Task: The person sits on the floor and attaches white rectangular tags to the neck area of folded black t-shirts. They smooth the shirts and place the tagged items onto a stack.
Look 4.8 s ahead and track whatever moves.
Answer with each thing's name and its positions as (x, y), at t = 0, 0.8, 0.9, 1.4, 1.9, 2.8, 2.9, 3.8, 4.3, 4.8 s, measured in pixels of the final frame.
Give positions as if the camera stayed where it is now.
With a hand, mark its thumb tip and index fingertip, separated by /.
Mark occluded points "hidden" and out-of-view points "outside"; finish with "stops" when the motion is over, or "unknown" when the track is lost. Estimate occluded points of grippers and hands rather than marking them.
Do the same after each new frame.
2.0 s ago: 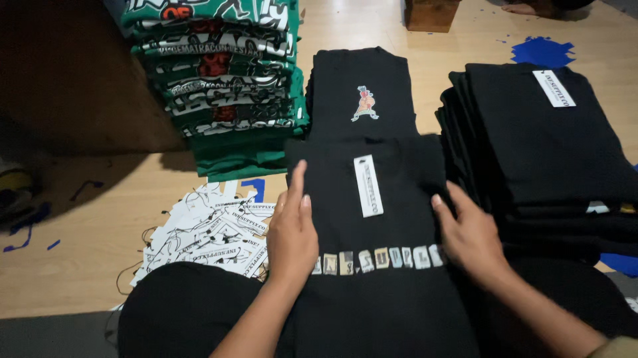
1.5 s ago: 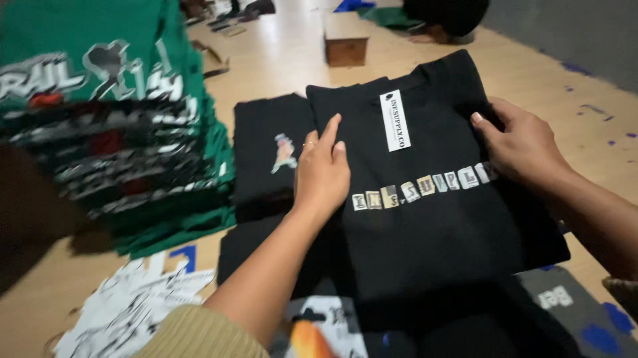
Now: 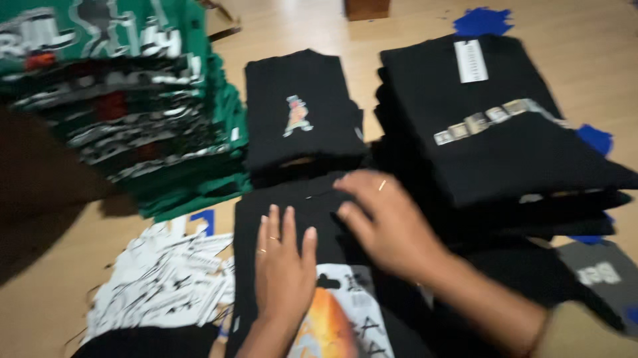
left hand: (311, 233)/(290, 209) (220, 265)/(225, 270) (222, 262)/(228, 261) (208, 258)/(215, 257) (160, 264)/(152, 250) (199, 284)/(201, 272) (224, 278)/(201, 279) (228, 263)/(203, 280) (222, 259)/(217, 274) (246, 234)/(246, 226)
right hand: (344, 210)/(338, 186) (316, 272)/(312, 235) (315, 271)/(310, 234) (315, 267)/(310, 231) stops

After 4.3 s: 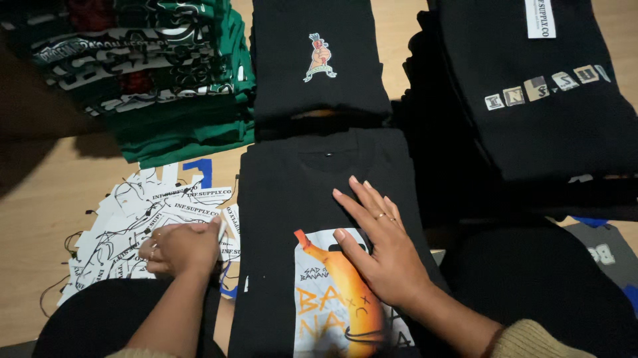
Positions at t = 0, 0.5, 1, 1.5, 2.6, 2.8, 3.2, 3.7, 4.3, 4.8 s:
white rectangular hang tag: hidden (266, 202) (346, 220) (330, 216) (245, 221) (266, 201) (259, 235) (263, 238) stops
left hand: (218, 219)/(211, 234) (257, 195)/(257, 186) (352, 208)/(349, 201) (330, 204)/(325, 197) (247, 214)/(246, 214) (270, 210)/(240, 178) (376, 197)/(371, 171) (374, 208)/(367, 203) (371, 210)/(360, 207) (373, 214)/(364, 209)
right hand: (340, 235)/(334, 196) (337, 233)/(335, 194) (349, 228)/(344, 188) (353, 215)/(345, 200) (347, 222)/(343, 220) (348, 221)/(345, 219) (358, 219)/(356, 213) (367, 206)/(367, 209) (365, 204)/(361, 211) (379, 214)/(372, 205)

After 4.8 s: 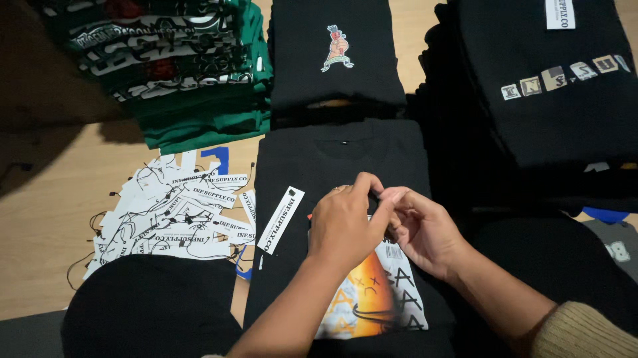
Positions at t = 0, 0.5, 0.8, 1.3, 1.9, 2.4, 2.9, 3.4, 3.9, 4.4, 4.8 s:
white rectangular hang tag: (281, 220) (280, 219) (281, 221) (281, 220) (281, 222) (281, 222) (271, 219) (272, 216) (272, 216) (278, 202) (276, 205)
left hand: (387, 198)/(378, 194) (385, 207)/(377, 204) (386, 207)/(377, 205) (386, 211)/(371, 211) (386, 200)/(372, 202) (375, 201)/(372, 201) (337, 142)/(330, 145) (332, 139)/(328, 141) (338, 142)/(334, 140) stops
right hand: (392, 201)/(386, 193) (392, 205)/(387, 191) (397, 204)/(387, 195) (390, 210)/(385, 193) (389, 205)/(385, 197) (385, 199)/(387, 195) (347, 154)/(351, 143) (346, 143)/(349, 139) stops

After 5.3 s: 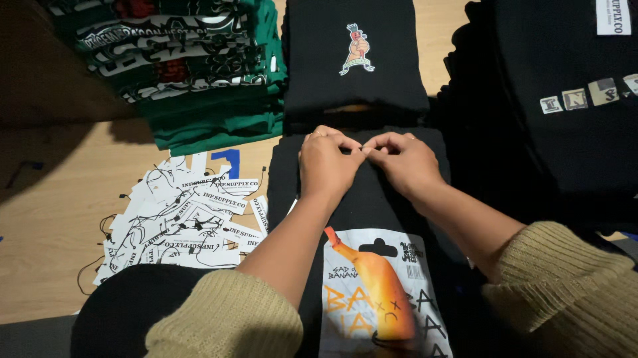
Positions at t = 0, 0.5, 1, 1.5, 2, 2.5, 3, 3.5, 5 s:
white rectangular hang tag: (292, 209) (291, 209) (291, 210) (290, 217) (290, 217) (290, 214) (289, 217) (292, 211) (352, 153)
left hand: (356, 150)/(357, 150) (356, 153)/(357, 152) (357, 152)/(356, 154) (358, 150)/(357, 150) (361, 150)/(362, 139) (358, 150)/(356, 151) (356, 148)/(350, 150) (350, 147)/(348, 149) (345, 163)/(353, 150)
right hand: (366, 155)/(369, 149) (368, 152)/(369, 148) (368, 151)/(368, 149) (371, 151)/(372, 151) (372, 151)/(369, 150) (371, 150)/(370, 151) (375, 147)/(374, 151) (422, 140)/(420, 134) (376, 159)/(374, 157)

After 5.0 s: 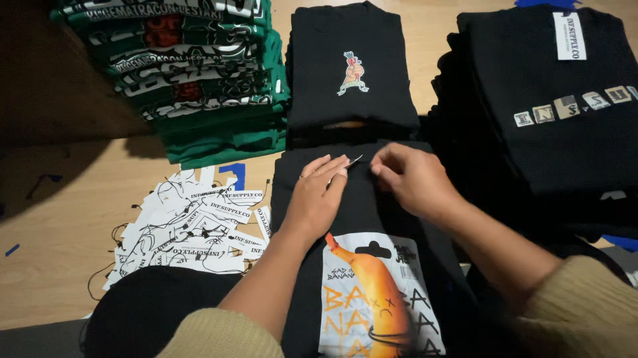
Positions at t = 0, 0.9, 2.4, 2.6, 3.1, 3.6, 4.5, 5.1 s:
white rectangular hang tag: (350, 164) (352, 161) (367, 179) (365, 181) (367, 182) (362, 178) stops
left hand: (343, 173)/(351, 162) (340, 173)/(349, 163) (355, 180)/(352, 158) (355, 175)/(353, 161) (369, 180)/(355, 163) (366, 189)/(345, 152) (300, 221)/(280, 218) (285, 208)/(266, 194)
right hand: (372, 170)/(370, 169) (335, 195)/(363, 193) (371, 205)/(375, 168) (370, 207)/(371, 180) (386, 196)/(380, 180) (368, 210)/(394, 168) (419, 219)/(441, 195) (435, 217)/(445, 187)

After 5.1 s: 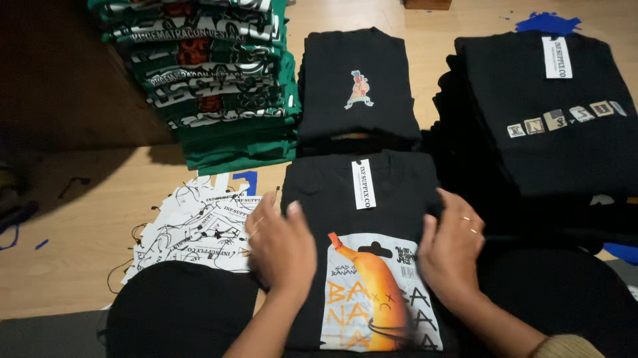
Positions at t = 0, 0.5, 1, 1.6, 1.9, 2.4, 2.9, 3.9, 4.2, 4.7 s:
black t-shirt with banana print: (363, 252) (365, 252) (365, 252) (365, 252) (365, 252) (364, 254) (364, 253) (363, 242) (359, 242) (385, 188)
white rectangular hang tag: (364, 184) (364, 183) (359, 179) (365, 187) (364, 187) (364, 187) (364, 187) (361, 180) (348, 180) (365, 127)
left hand: (291, 207)/(275, 195) (373, 220)/(358, 175) (360, 196)/(359, 180) (362, 202)/(361, 184) (364, 204)/(355, 179) (299, 218)/(281, 205) (297, 215)/(283, 211) (290, 187)/(276, 192) (292, 203)/(275, 207) (303, 142)/(287, 138)
right hand: (431, 220)/(441, 192) (392, 218)/(388, 190) (393, 219)/(379, 171) (390, 216)/(379, 184) (395, 224)/(396, 192) (421, 221)/(444, 212) (425, 219)/(443, 211) (442, 200)/(442, 186) (431, 198)/(439, 198) (468, 137)/(472, 135)

